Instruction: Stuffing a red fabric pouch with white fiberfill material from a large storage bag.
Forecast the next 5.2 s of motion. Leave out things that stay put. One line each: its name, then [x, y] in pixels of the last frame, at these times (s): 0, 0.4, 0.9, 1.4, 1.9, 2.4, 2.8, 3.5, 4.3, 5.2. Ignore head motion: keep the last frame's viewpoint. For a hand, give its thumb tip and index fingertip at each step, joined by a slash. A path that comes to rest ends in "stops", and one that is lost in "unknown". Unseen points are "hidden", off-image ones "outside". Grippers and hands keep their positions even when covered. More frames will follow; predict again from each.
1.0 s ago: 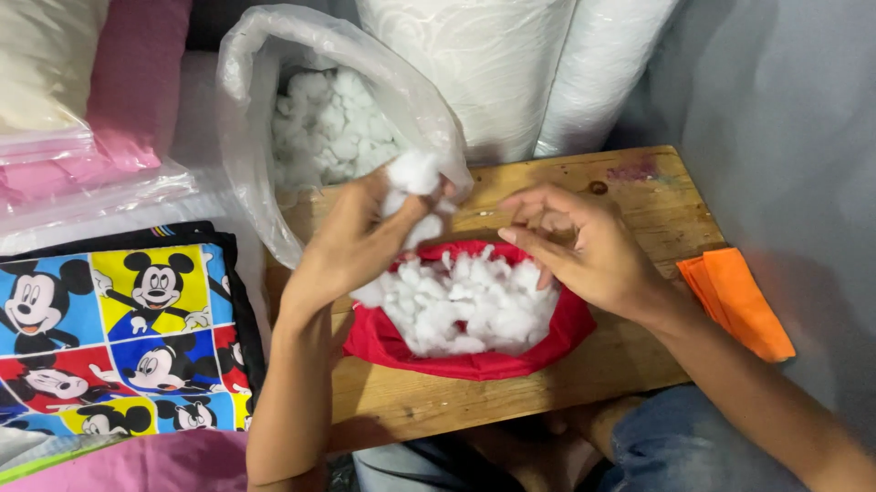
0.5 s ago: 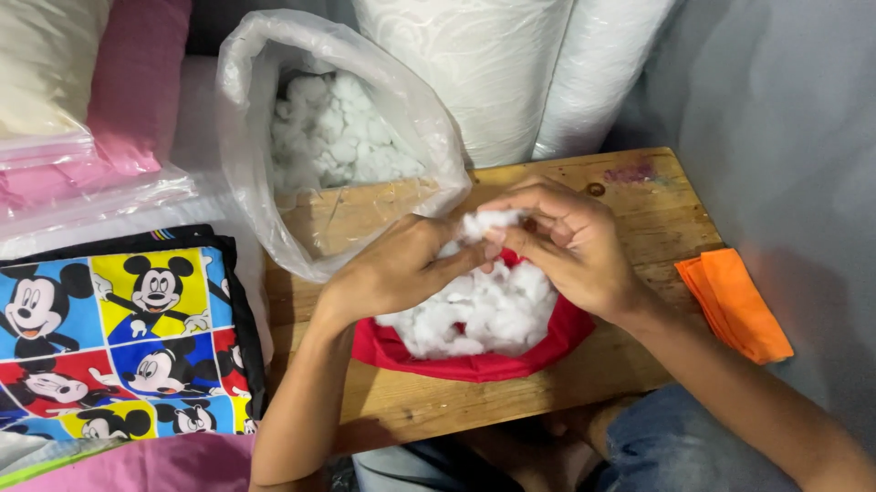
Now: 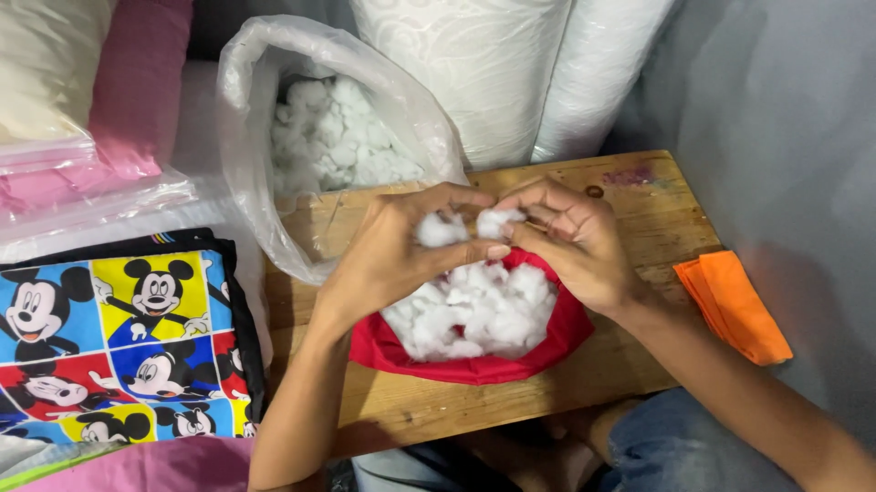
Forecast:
handful of white fiberfill: [439, 230] [435, 225] [417, 247] [429, 243] [417, 222] [419, 222] [378, 215] [424, 229] [439, 227] [405, 222]
small white fiberfill tuft: [498, 223] [496, 225] [527, 210] [521, 236] [501, 246] [499, 254] [498, 287] [516, 235] [491, 223] hidden
left hand: [504, 257]/[500, 203] [481, 226]/[479, 215] [458, 263]/[456, 257] [466, 247]/[477, 243] [468, 214]/[484, 208] [471, 214]/[488, 211] [408, 164]/[429, 153] [480, 253]/[478, 225] [496, 258]/[491, 213] [399, 176]/[445, 174]
right hand: [505, 225]/[498, 204] [510, 226]/[507, 201] [536, 214]/[524, 179] [529, 233]/[504, 217] [471, 248]/[460, 238] [459, 265]/[449, 258] [473, 311]/[472, 304] [501, 243]/[501, 193] [494, 228]/[495, 205] [473, 249]/[469, 231]

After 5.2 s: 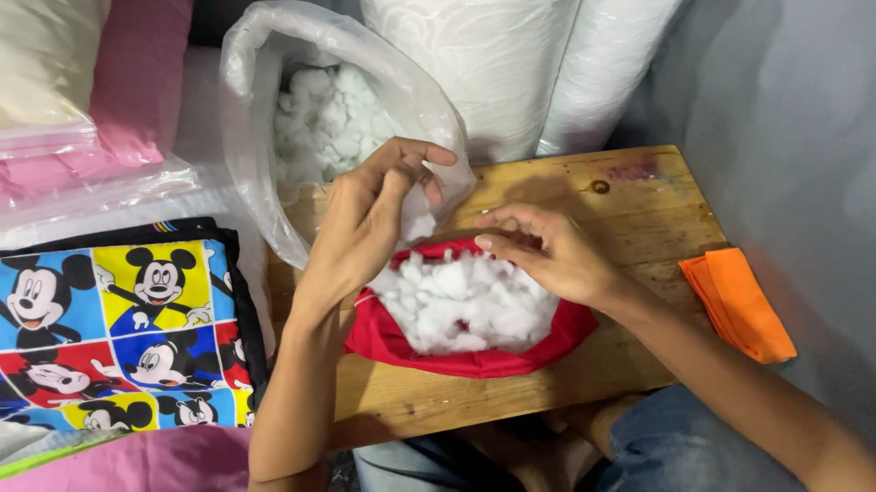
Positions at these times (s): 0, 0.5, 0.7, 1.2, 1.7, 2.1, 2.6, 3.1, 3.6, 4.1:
handful of white fiberfill: [415, 215] [459, 232] [467, 237] [444, 209] [383, 215] [449, 223] [458, 234] [457, 206] [391, 219] [402, 219]
left hand: [410, 166]/[455, 165] [463, 188]/[495, 155] [476, 183]/[501, 169] [495, 190]/[491, 206] [399, 147]/[402, 156] [443, 153]/[488, 161] [470, 167]/[497, 181] [506, 207]/[501, 172] [449, 174]/[434, 183] [454, 179]/[439, 191]
right hand: [480, 243]/[476, 224] [466, 272]/[474, 200] [463, 259]/[466, 217] [523, 206]/[522, 196] [526, 281]/[525, 258] [477, 279]/[467, 196] [479, 240]/[468, 198] [487, 237]/[493, 219] [508, 247]/[505, 238] [544, 417]/[531, 428]

